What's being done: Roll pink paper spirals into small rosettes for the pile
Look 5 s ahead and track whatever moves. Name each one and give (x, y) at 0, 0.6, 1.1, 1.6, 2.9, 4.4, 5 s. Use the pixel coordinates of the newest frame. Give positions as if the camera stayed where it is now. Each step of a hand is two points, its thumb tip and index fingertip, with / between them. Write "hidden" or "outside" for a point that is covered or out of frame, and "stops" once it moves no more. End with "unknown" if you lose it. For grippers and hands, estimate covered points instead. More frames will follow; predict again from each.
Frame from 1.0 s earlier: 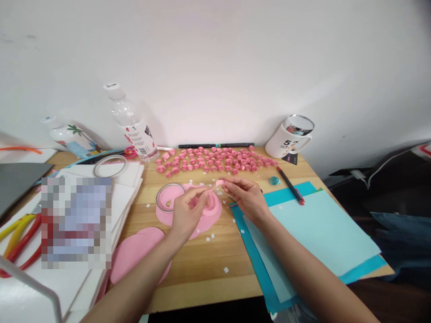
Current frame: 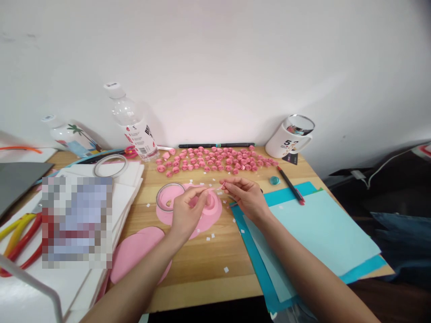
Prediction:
left hand: (207, 193)/(211, 190) (208, 194)/(211, 191) (212, 194)/(217, 194) (211, 195)/(218, 202) (215, 196)/(219, 201) (212, 193)/(213, 205) (215, 197)/(218, 196)
right hand: (226, 185)/(226, 181) (225, 187)/(228, 186) (221, 193)/(222, 190) (222, 194)/(221, 190) (220, 196)/(223, 193) (221, 188)/(219, 186) (220, 196)/(221, 193)

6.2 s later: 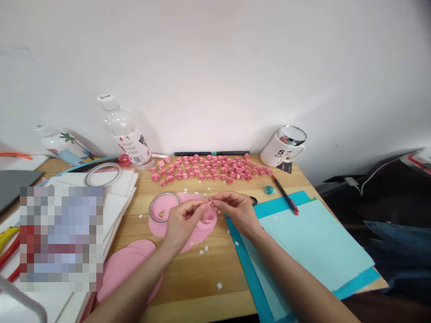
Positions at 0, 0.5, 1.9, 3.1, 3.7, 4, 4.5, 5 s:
left hand: (206, 207)/(209, 206) (205, 205)/(209, 206) (210, 211)/(212, 218) (210, 206)/(211, 211) (209, 208)/(212, 210) (209, 207)/(212, 207) (210, 210)/(214, 212) (210, 209)/(213, 215)
right hand: (214, 203)/(213, 199) (216, 200)/(211, 196) (211, 212)/(215, 207) (213, 203)/(210, 199) (214, 204)/(212, 200) (213, 204)/(212, 200) (213, 209)/(216, 204) (213, 209)/(214, 203)

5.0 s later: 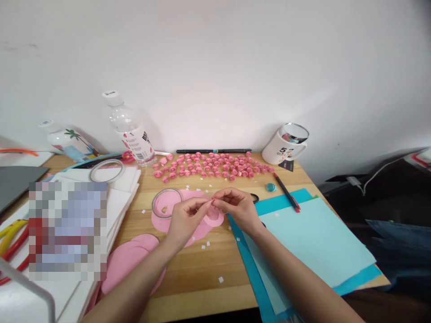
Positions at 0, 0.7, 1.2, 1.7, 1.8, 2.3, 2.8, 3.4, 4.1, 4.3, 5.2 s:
left hand: (212, 204)/(215, 210) (211, 205)/(213, 205) (213, 206)/(214, 206) (212, 204)/(213, 200) (214, 205)/(214, 202) stops

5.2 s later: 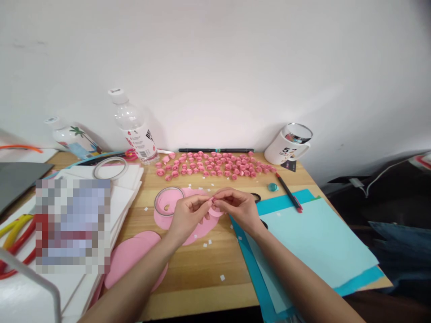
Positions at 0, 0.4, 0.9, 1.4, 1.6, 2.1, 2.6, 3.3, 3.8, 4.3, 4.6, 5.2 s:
pink paper spiral rosette: (214, 205) (215, 205) (215, 205) (209, 198) (209, 198) (215, 202) (214, 203) (210, 203) (214, 204) (213, 204) (212, 199) (210, 203)
left hand: (214, 202)/(215, 202) (216, 203)/(217, 205) (215, 205)/(216, 208) (208, 197)/(208, 195) (208, 197)/(208, 196) (215, 205)/(215, 199) (215, 209)/(213, 208) (209, 204)/(213, 203) stops
right hand: (216, 204)/(215, 199) (212, 210)/(218, 202) (210, 211)/(216, 205) (210, 209)/(208, 193) (212, 207)/(211, 197) (217, 200)/(223, 189) (215, 203)/(220, 194) (213, 204)/(210, 201) (215, 204)/(214, 205) (215, 206)/(212, 207) (216, 201)/(216, 203) (214, 204)/(210, 203)

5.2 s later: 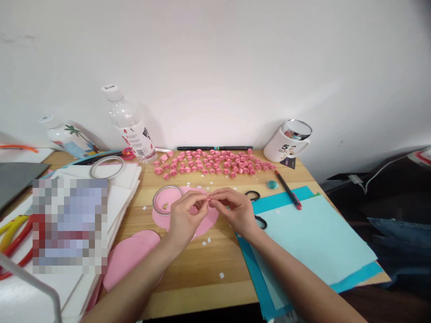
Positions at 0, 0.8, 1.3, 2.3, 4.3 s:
pink paper spiral rosette: (209, 201) (209, 203) (211, 205) (211, 202) (181, 181)
thin roll of double-sided tape: (168, 199) (168, 199) (168, 199) (168, 199) (184, 193)
left hand: (207, 202)/(211, 200) (207, 204)/(213, 203) (209, 206)/(213, 205) (213, 203)/(214, 196) (178, 186)/(181, 173)
right hand: (212, 203)/(208, 201) (214, 204)/(208, 203) (213, 206)/(211, 210) (213, 203)/(215, 208) (194, 198)/(192, 186)

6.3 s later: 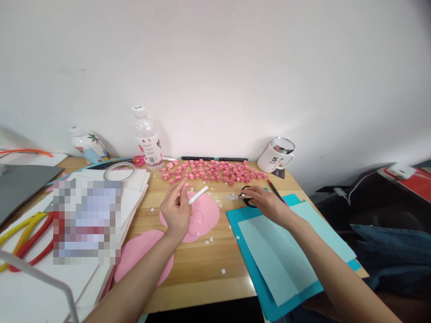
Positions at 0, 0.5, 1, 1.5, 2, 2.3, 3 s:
pink paper spiral rosette: (187, 183) (189, 186) (191, 188) (192, 189) (204, 194) stops
thin roll of double-sided tape: (193, 195) (196, 196) (196, 198) (197, 198) (197, 205) stops
black-handled scissors: (246, 197) (226, 209) (223, 207) (227, 202) (241, 211) stops
left hand: (184, 188)/(185, 177) (187, 191)/(188, 180) (188, 192)/(191, 182) (190, 194)/(194, 185) (196, 201)/(208, 193) (201, 201)/(212, 194) (202, 199)/(211, 192)
right hand: (253, 200)/(240, 193) (222, 222)/(218, 198) (218, 216)/(212, 199) (229, 206)/(219, 195) (249, 214)/(236, 203) (240, 200)/(235, 201) (231, 199)/(233, 204)

